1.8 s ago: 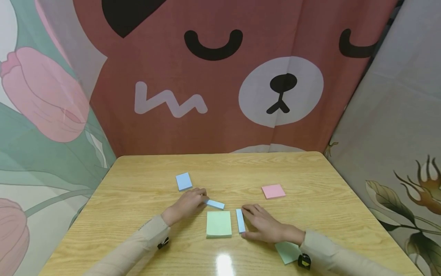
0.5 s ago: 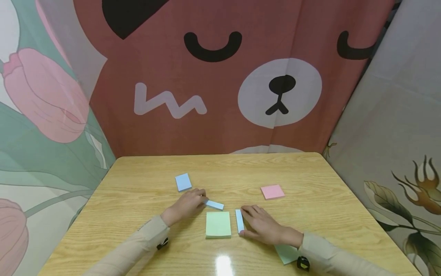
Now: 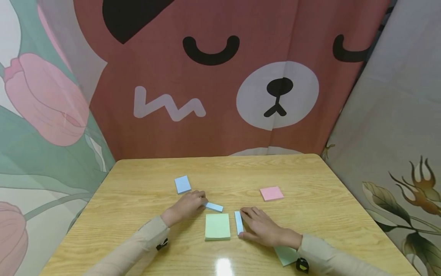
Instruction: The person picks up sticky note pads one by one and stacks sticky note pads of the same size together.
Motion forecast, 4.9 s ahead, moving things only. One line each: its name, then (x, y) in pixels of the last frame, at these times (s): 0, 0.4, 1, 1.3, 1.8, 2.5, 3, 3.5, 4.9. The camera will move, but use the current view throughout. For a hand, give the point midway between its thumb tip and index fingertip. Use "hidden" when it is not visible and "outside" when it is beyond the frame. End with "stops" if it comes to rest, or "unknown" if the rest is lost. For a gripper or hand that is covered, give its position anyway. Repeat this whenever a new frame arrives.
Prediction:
left hand: (207, 208) (208, 208) (208, 205) (208, 207) (208, 207) (208, 207) (210, 206) (212, 207) (212, 199)

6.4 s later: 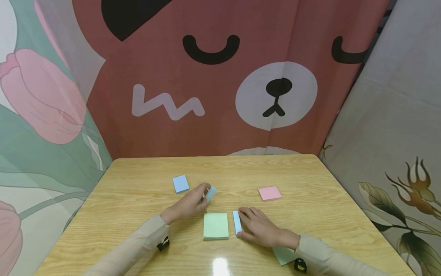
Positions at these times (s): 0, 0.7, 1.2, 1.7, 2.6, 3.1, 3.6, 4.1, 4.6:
narrow light blue sticky note pad: (209, 195) (209, 197) (215, 197) (216, 198) (216, 201) (216, 203) (218, 203) (219, 203) (220, 200)
left hand: (212, 194) (215, 191) (220, 192) (221, 192) (222, 195) (222, 197) (223, 198) (224, 198) (226, 195)

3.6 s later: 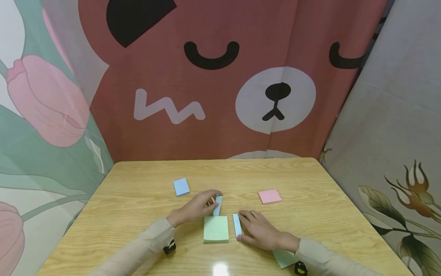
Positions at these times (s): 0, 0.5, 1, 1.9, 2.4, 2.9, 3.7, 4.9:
narrow light blue sticky note pad: (218, 205) (219, 205) (220, 203) (232, 206) (236, 210) (238, 215) (238, 223) (238, 223)
left hand: (223, 201) (224, 200) (226, 197) (235, 200) (239, 203) (240, 207) (241, 217) (240, 215)

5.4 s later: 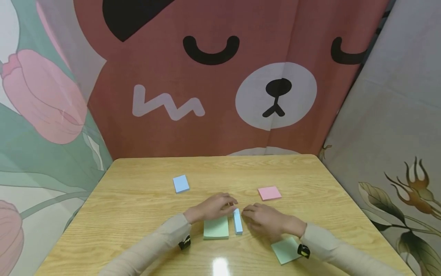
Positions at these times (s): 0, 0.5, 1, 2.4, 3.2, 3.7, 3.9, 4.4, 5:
left hand: (238, 207) (232, 203) (225, 200) (213, 199) (205, 198) (199, 191) (195, 189) (192, 184) (190, 184)
right hand: (247, 220) (249, 215) (252, 207) (262, 196) stops

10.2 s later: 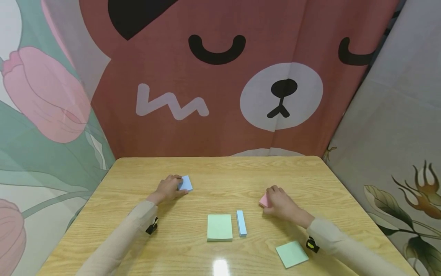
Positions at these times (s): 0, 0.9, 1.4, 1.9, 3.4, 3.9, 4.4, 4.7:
pink sticky note pad: (269, 200) (265, 208) (262, 213) (258, 220) stops
right hand: (268, 201) (263, 208) (261, 213) (257, 219) (258, 222) (261, 221) (265, 221) (265, 221)

